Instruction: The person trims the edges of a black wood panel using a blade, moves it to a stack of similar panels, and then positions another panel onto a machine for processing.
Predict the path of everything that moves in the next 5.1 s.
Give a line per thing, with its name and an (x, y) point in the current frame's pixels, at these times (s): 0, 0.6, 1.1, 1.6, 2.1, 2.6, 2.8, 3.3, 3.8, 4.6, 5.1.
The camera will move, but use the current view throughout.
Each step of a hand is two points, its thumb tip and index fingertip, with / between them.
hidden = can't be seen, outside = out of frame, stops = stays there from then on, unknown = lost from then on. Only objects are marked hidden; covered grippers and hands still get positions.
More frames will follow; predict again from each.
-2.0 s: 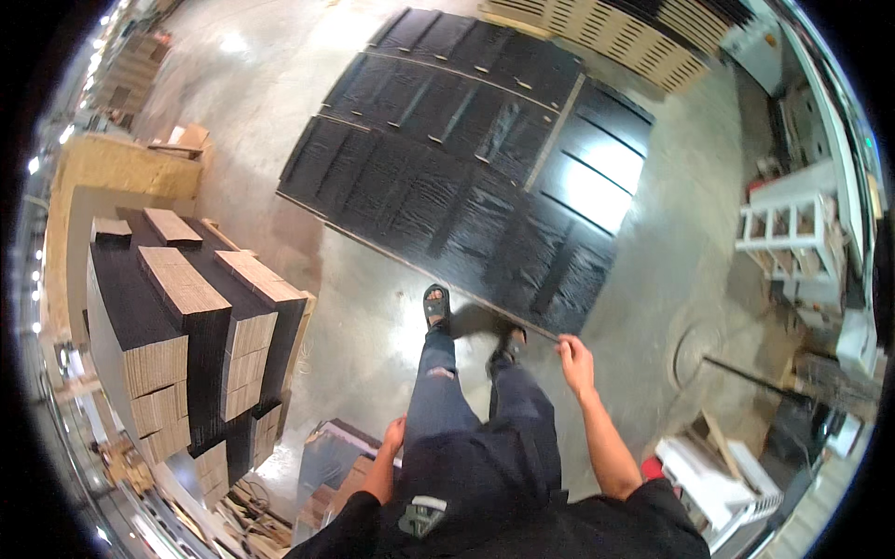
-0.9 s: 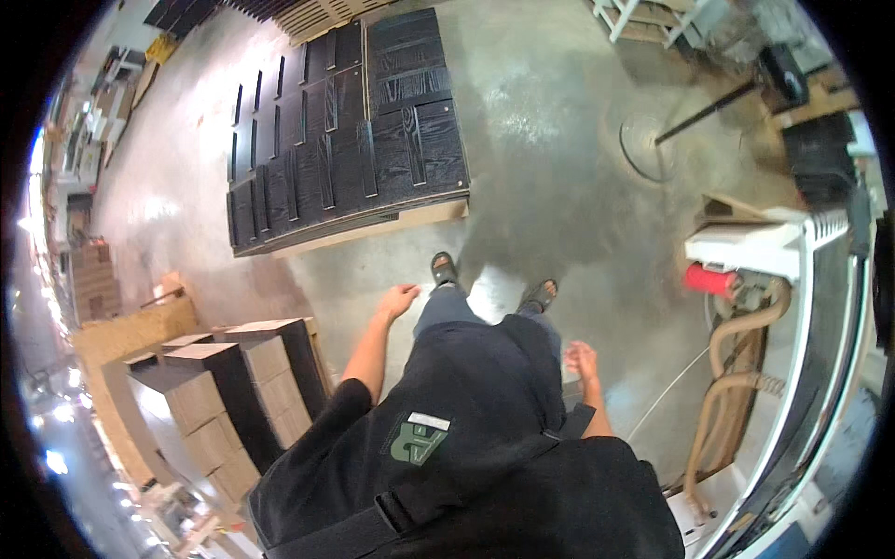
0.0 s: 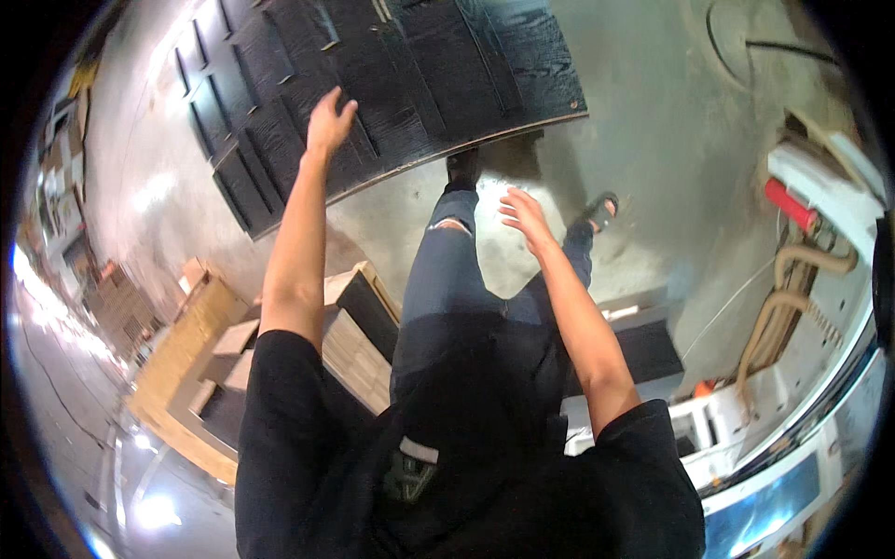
large black wood panel with spacer strips: (389, 112) (379, 98) (383, 98) (389, 100) (396, 99) (406, 98) (415, 102) (415, 102) (415, 102) hidden hidden
left hand: (355, 102)/(337, 88) (387, 21)/(375, 21) (383, 21)/(373, 21) (376, 21)/(373, 21) (392, 23)/(382, 13) (397, 23)/(378, 11) (370, 31)/(360, 3) (418, 236)/(414, 204) (567, 210)/(554, 187) (791, 242)/(786, 240) (764, 350)/(764, 344)
right hand: (508, 193)/(506, 189) (448, 138)/(451, 144) (448, 137)/(456, 143) (460, 137)/(471, 146) (460, 132)/(472, 142) (462, 133)/(470, 146) (487, 163)/(495, 171) (539, 332)/(529, 329) (617, 320)/(611, 309) (629, 337)/(624, 330) (696, 404)/(695, 396)

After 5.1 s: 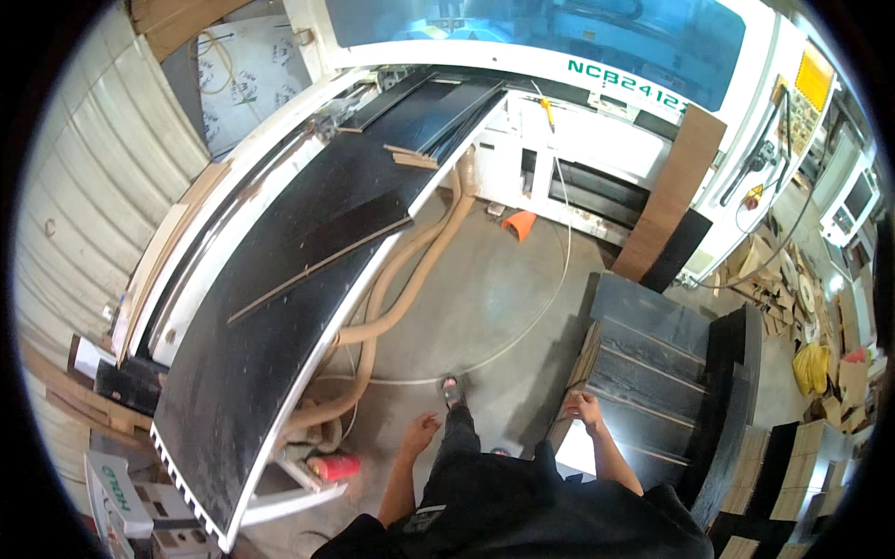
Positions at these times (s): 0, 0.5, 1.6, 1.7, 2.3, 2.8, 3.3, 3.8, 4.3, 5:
narrow black wood panel with drilled holes: (387, 101) (387, 101) (387, 101) (387, 101) (387, 101) (387, 101) (387, 101) (387, 101) (390, 108) (397, 126)
yellow air blow gun: (547, 108) (547, 108) (547, 108) (547, 108) (547, 108) (560, 122) (512, 85) (471, 110) (484, 101) (471, 116)
left hand: (438, 421)/(435, 413) (435, 218)/(435, 209) (404, 141)/(398, 142) (403, 142)/(397, 147) (395, 141)/(390, 148) (396, 141)/(392, 150) (400, 139)/(394, 147) (390, 144)/(383, 146) (394, 108)/(381, 104) (395, 132)/(382, 127)
right hand: (574, 392)/(568, 393) (540, 390)/(539, 392) (451, 171)/(454, 184) (448, 171)/(452, 183) (476, 137)/(471, 143) (555, 125)/(559, 123) (507, 86)/(507, 91) (467, 106)/(470, 114) (479, 96)/(481, 105) (468, 107)/(471, 115)

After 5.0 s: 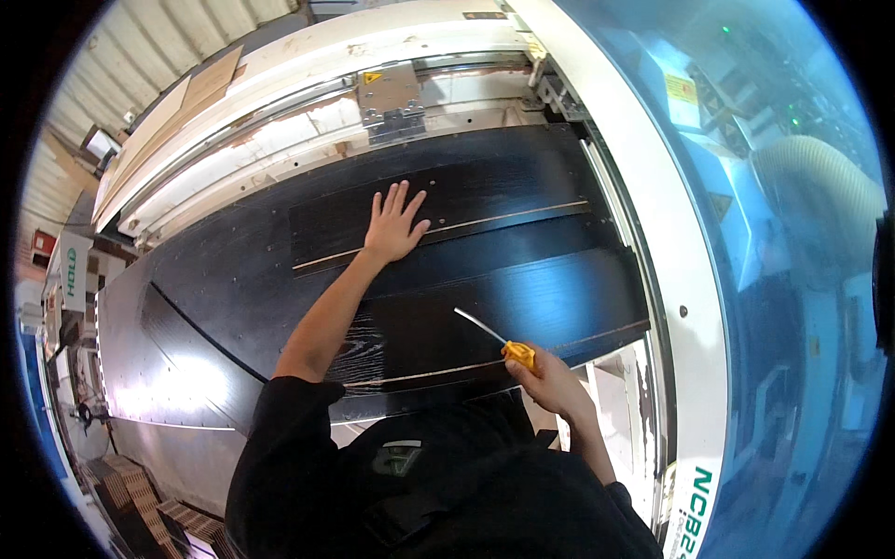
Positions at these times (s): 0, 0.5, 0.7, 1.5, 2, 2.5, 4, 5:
narrow black wood panel with drilled holes: (441, 212) (448, 211) (439, 207) (419, 210) (385, 234) (314, 304) (206, 368) (204, 367)
narrow black wood panel: (496, 319) (496, 319) (496, 319) (496, 319) (496, 319) (496, 319) (425, 316) (435, 234)
yellow air blow gun: (519, 354) (646, 393) (636, 401) hidden hidden hidden hidden hidden
left hand: (426, 223)/(422, 192) (425, 221)/(424, 191) (382, 222)/(375, 191) (316, 249)/(302, 240) (258, 296)/(256, 299) (216, 353)/(212, 354) (228, 367)/(208, 379) (238, 353)/(212, 362)
right hand: (517, 356)/(526, 346) (640, 387)/(651, 386) (632, 393)/(648, 392) (567, 204)/(584, 188) (553, 179)/(562, 189) (480, 221)/(484, 222) (406, 335)/(400, 320) (464, 277)/(458, 245)

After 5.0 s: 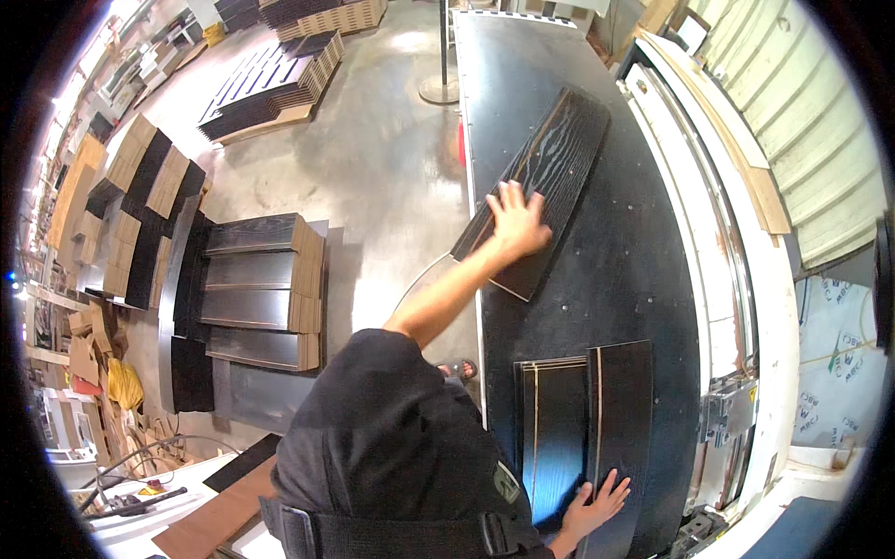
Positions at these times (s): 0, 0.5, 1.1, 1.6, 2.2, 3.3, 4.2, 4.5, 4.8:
narrow black wood panel: (622, 447) (648, 436) (670, 476) (679, 482) (684, 483) (689, 476) (687, 477) (677, 512) hidden
left hand: (549, 233)/(542, 197) (610, 387)/(641, 372) (640, 386)/(662, 382) (652, 412)/(664, 409) (660, 422)/(679, 409) (660, 424)/(679, 394) (664, 416)/(677, 389) (462, 256)/(470, 240) (312, 251)/(310, 242)
right hand: (590, 480)/(614, 472) (606, 489)/(635, 482) (638, 493)/(655, 495) (641, 511)/(655, 518) (645, 512)/(653, 533) (647, 506)/(654, 531) (662, 515)/(656, 525) (637, 459)/(645, 450) (422, 243)/(423, 234)

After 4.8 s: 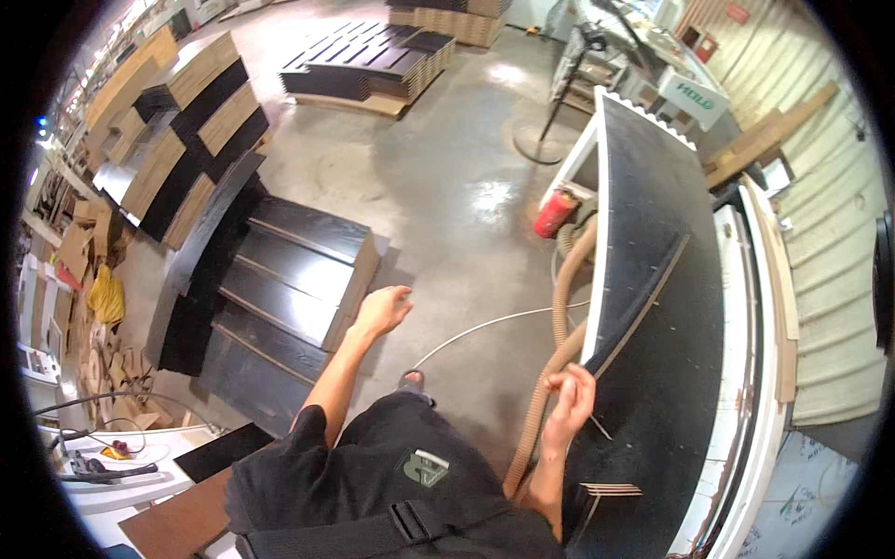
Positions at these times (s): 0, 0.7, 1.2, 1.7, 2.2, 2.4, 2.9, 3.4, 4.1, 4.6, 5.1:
left hand: (411, 305)/(409, 292) (391, 294)/(386, 299) (404, 237)/(404, 244) (394, 138)/(392, 146) (419, 118)/(417, 127) (430, 108)/(429, 117) (437, 69)/(432, 74) (463, 42)/(461, 47) (490, 38)/(488, 42) (509, 20)/(507, 24) (514, 38)/(514, 41)
right hand: (569, 379)/(569, 368) (477, 196)/(473, 187) (457, 97)/(451, 93) (466, 78)/(463, 78) (478, 43)/(475, 43) (481, 29)/(478, 28) (492, 26)/(491, 27) (513, 25)/(512, 27) (534, 11)/(534, 13) (536, 6)/(534, 7) outside

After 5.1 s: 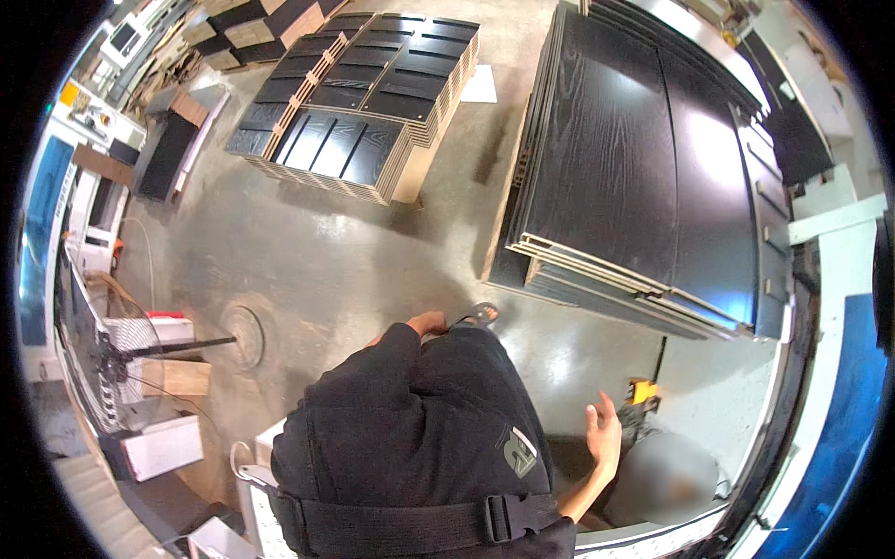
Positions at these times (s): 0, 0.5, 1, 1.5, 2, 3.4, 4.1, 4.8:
black-handled screwdriver: hidden hidden hidden hidden hidden (774, 506) (643, 554) (667, 547)
left hand: (443, 330)/(439, 330) (490, 294)/(484, 295) (455, 308)/(451, 309) (486, 297)/(481, 299) (539, 329)/(527, 329) (759, 513)/(775, 506) (647, 554)/(647, 546) (669, 545)/(677, 536)
right hand: (590, 408)/(602, 394) (564, 281)/(555, 229) (427, 243)/(409, 230) (632, 216)/(613, 175) (651, 490)/(655, 487) outside outside outside

